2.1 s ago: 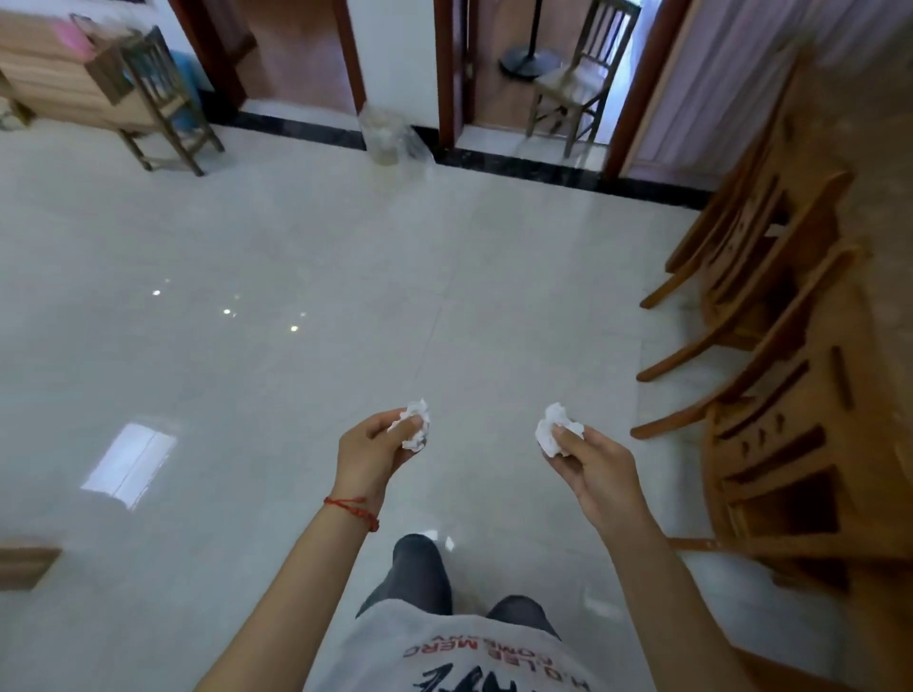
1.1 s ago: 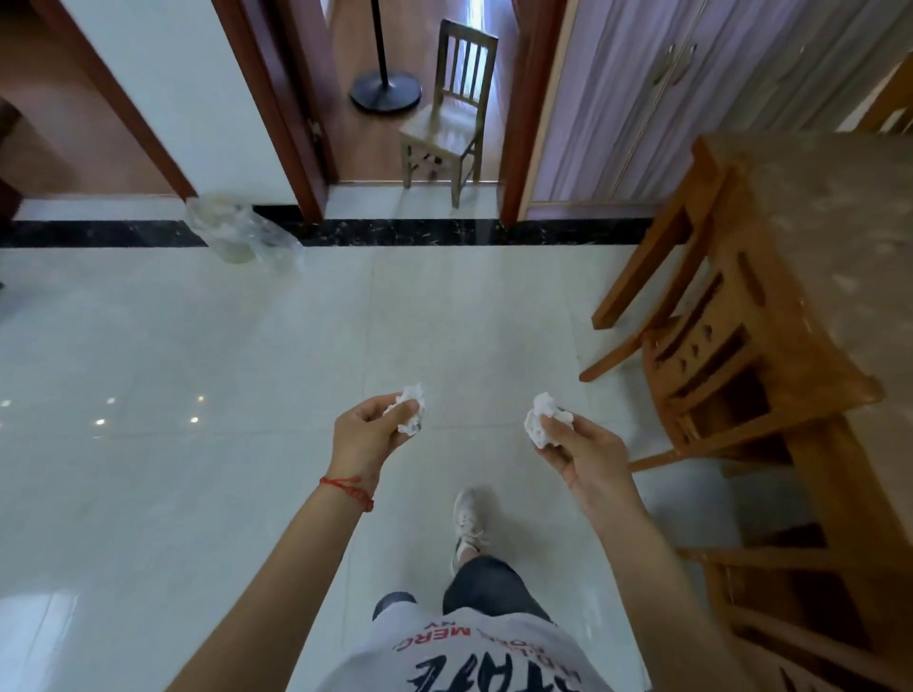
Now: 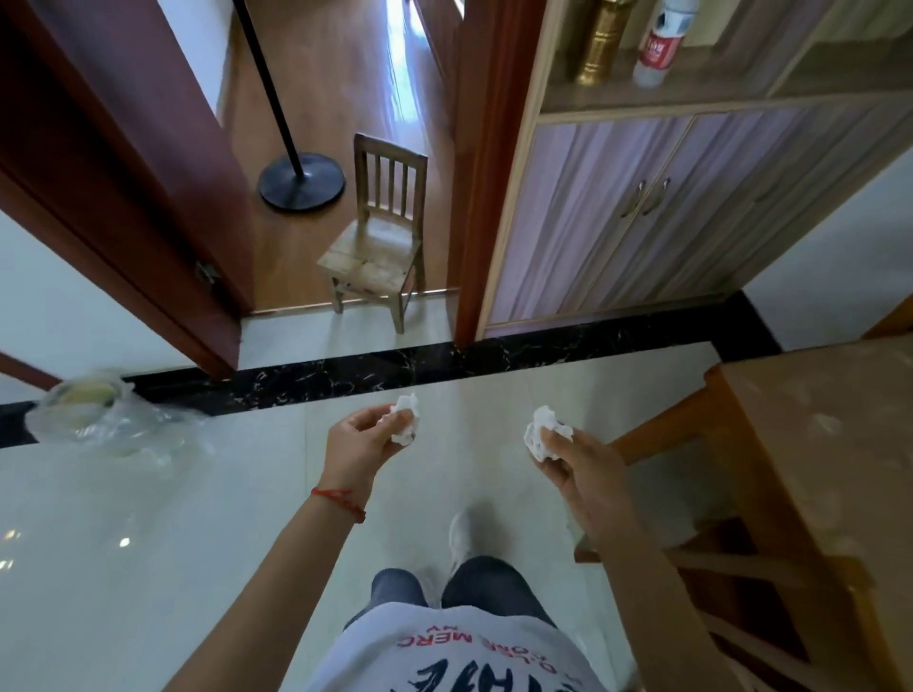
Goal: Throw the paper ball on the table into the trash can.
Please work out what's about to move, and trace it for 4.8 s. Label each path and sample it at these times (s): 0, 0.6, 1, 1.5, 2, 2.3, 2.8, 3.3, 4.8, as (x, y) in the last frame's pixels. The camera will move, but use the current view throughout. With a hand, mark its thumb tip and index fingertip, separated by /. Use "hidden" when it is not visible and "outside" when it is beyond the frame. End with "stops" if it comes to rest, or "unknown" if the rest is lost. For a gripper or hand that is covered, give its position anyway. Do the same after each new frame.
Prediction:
crumpled white paper ball: (405, 419) (487, 243) (538, 197) (612, 190) (680, 182) (754, 171) (842, 163) outside outside
crumpled white paper ball: (545, 432) (584, 253) (613, 215) (660, 238) (719, 234) (799, 220) (886, 200) outside outside
left hand: (404, 412)/(402, 406) (489, 237)/(487, 236) (540, 191)/(541, 191) (618, 185)/(621, 188) (685, 183)/(694, 180) (760, 174)/(769, 170) (848, 162)/(854, 164) outside outside
right hand: (540, 430)/(539, 426) (578, 252)/(574, 253) (610, 218)/(606, 211) (657, 233)/(654, 238) (716, 233)/(715, 230) (797, 216)/(792, 218) (882, 198)/(878, 198) outside outside

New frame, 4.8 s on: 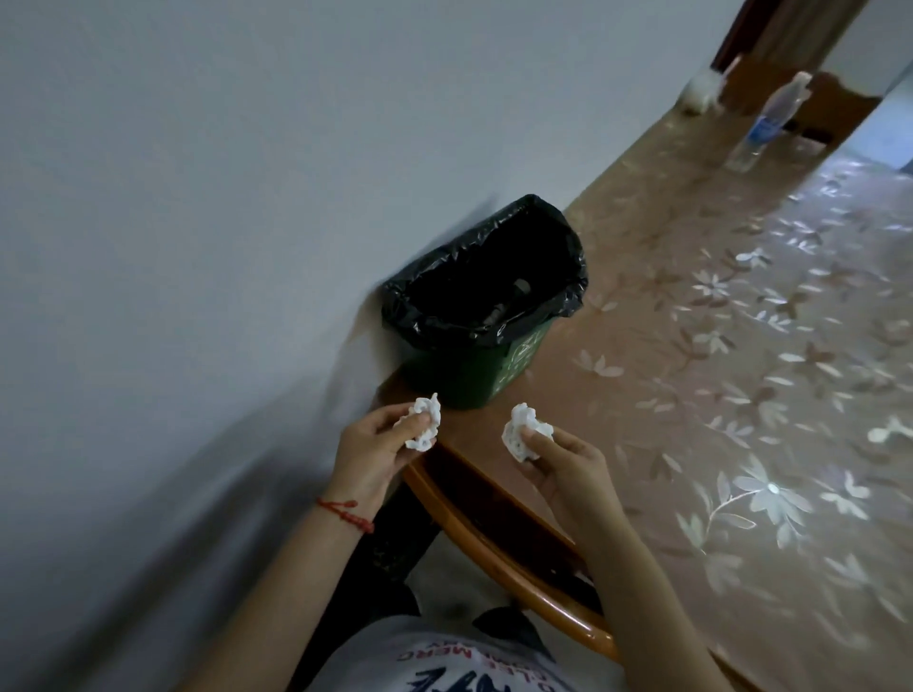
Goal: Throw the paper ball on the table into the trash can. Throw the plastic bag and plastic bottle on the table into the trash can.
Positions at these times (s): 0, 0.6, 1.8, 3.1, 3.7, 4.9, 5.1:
crumpled white paper ball: (424, 422) (432, 407) (446, 364) hidden hidden hidden hidden
crumpled white paper ball: (525, 431) (518, 270) hidden hidden hidden hidden hidden
left hand: (427, 415)/(428, 408) (435, 398)/(438, 393) (451, 357)/(453, 344) (481, 449)/(472, 409) (667, 564)/(658, 507) outside outside
right hand: (522, 429)/(514, 425) (512, 265)/(510, 266) (508, 462)/(520, 439) (552, 491)/(570, 472) (767, 686)/(788, 671) outside outside

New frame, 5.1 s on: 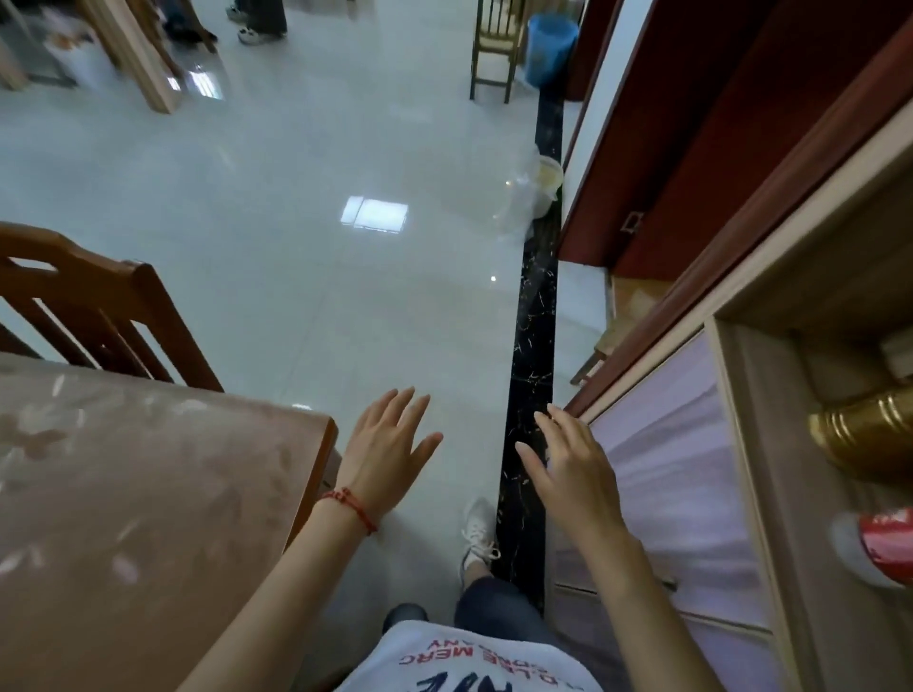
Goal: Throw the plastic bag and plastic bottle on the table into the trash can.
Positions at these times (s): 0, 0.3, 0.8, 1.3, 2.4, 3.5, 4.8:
left hand: (441, 420)/(418, 412) (470, 304)/(446, 313) (455, 188)/(436, 211) (406, 100)/(391, 128) (232, 95)/(227, 138) outside outside
right hand: (520, 444)/(539, 424) (541, 332)/(553, 316) (515, 211)/(526, 201) (464, 114)/(472, 112) (270, 77)/(262, 77) outside outside

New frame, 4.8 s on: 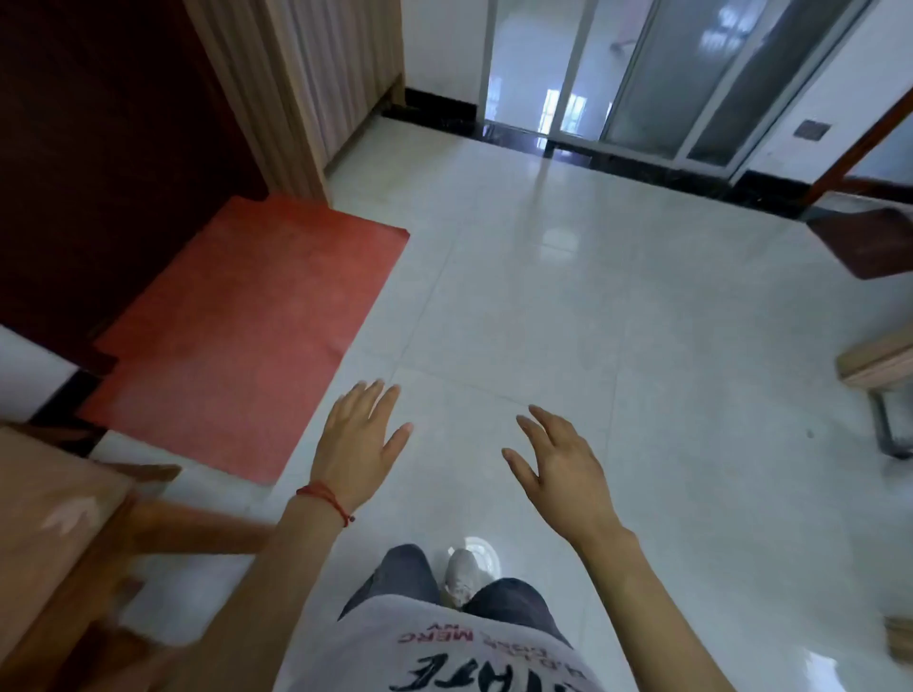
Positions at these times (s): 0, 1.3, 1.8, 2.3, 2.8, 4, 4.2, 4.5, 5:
left hand: (409, 420)/(390, 390) (266, 189)/(251, 227) (179, 208)/(163, 235) (20, 169)/(6, 201) outside outside outside outside outside
right hand: (509, 447)/(522, 427) (324, 159)/(323, 160) (225, 159)/(225, 159) (87, 137)/(78, 130) outside outside outside outside outside

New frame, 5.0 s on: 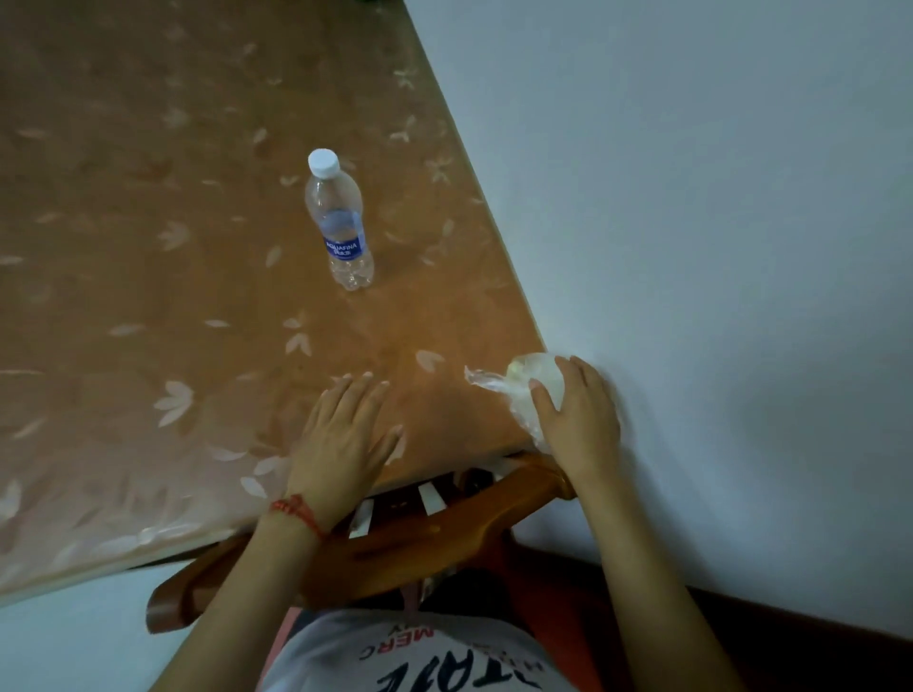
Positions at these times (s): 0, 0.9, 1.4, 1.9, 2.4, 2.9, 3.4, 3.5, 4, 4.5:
knotted clear plastic bag: (532, 391) (499, 398) (465, 376) (447, 358) (448, 366) (435, 372) (374, 378) (358, 382) (228, 424) outside
clear plastic bottle with blue label: (341, 224) (341, 224) (341, 224) (341, 224) (350, 230) (310, 268) (218, 367) (194, 385) outside outside
left hand: (397, 425)/(378, 397) (372, 399)/(350, 389) (351, 370)/(335, 361) (319, 266)/(288, 235) (356, 211)/(317, 177) (309, 252)/(269, 216) (206, 365)/(146, 327) (177, 387)/(112, 352) outside outside
right hand: (537, 378)/(559, 353) (507, 383)/(514, 362) (475, 346)/(480, 330) (451, 321)/(458, 302) (449, 329)/(456, 308) (433, 335)/(439, 315) (362, 349)/(363, 328) (344, 353)/(344, 333) (191, 408)/(176, 386) outside

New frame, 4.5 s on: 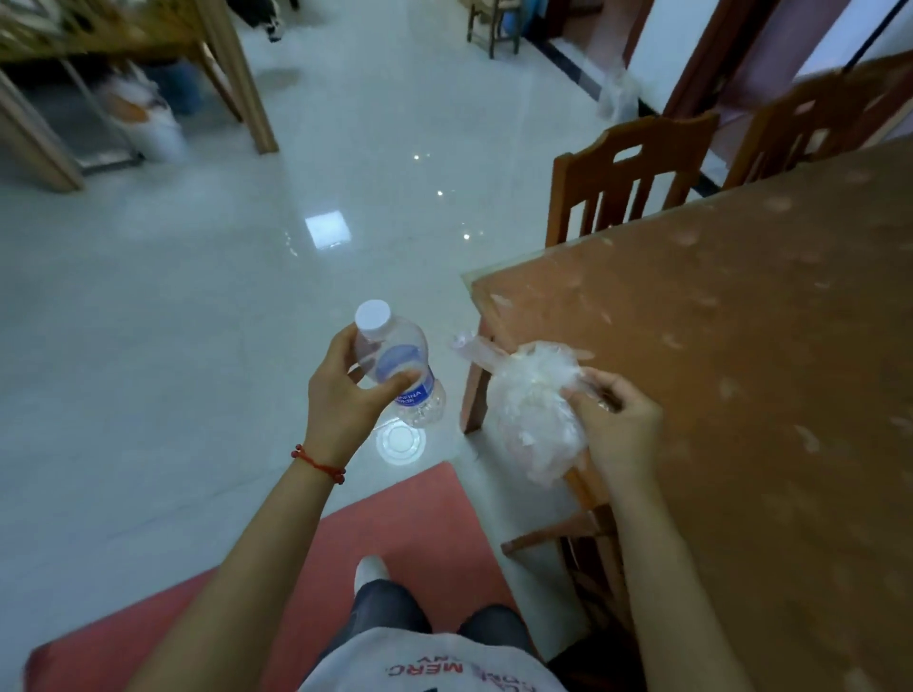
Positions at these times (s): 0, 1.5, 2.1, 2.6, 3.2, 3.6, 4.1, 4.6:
knotted clear plastic bag: (536, 408) (284, 177) (284, 114) (359, 87) (446, 78) (488, 61) (597, 52) (679, 39)
clear plastic bottle with blue label: (399, 364) (191, 182) (209, 106) (310, 59) (420, 44) (467, 34) (568, 32) (650, 22)
left hand: (423, 370)/(382, 324) (192, 167)/(162, 151) (210, 92)/(196, 78) (312, 52)/(306, 33) (421, 38)/(429, 24) (468, 29)/(476, 16) (572, 23)/(578, 16) (655, 15)/(658, 8)
right hand: (562, 390)/(572, 368) (296, 160)/(297, 147) (298, 103)/(301, 92) (373, 79)/(378, 72) (461, 74)/(468, 71) (505, 57)/(513, 54) (614, 47)/(622, 48) (695, 36)/(704, 32)

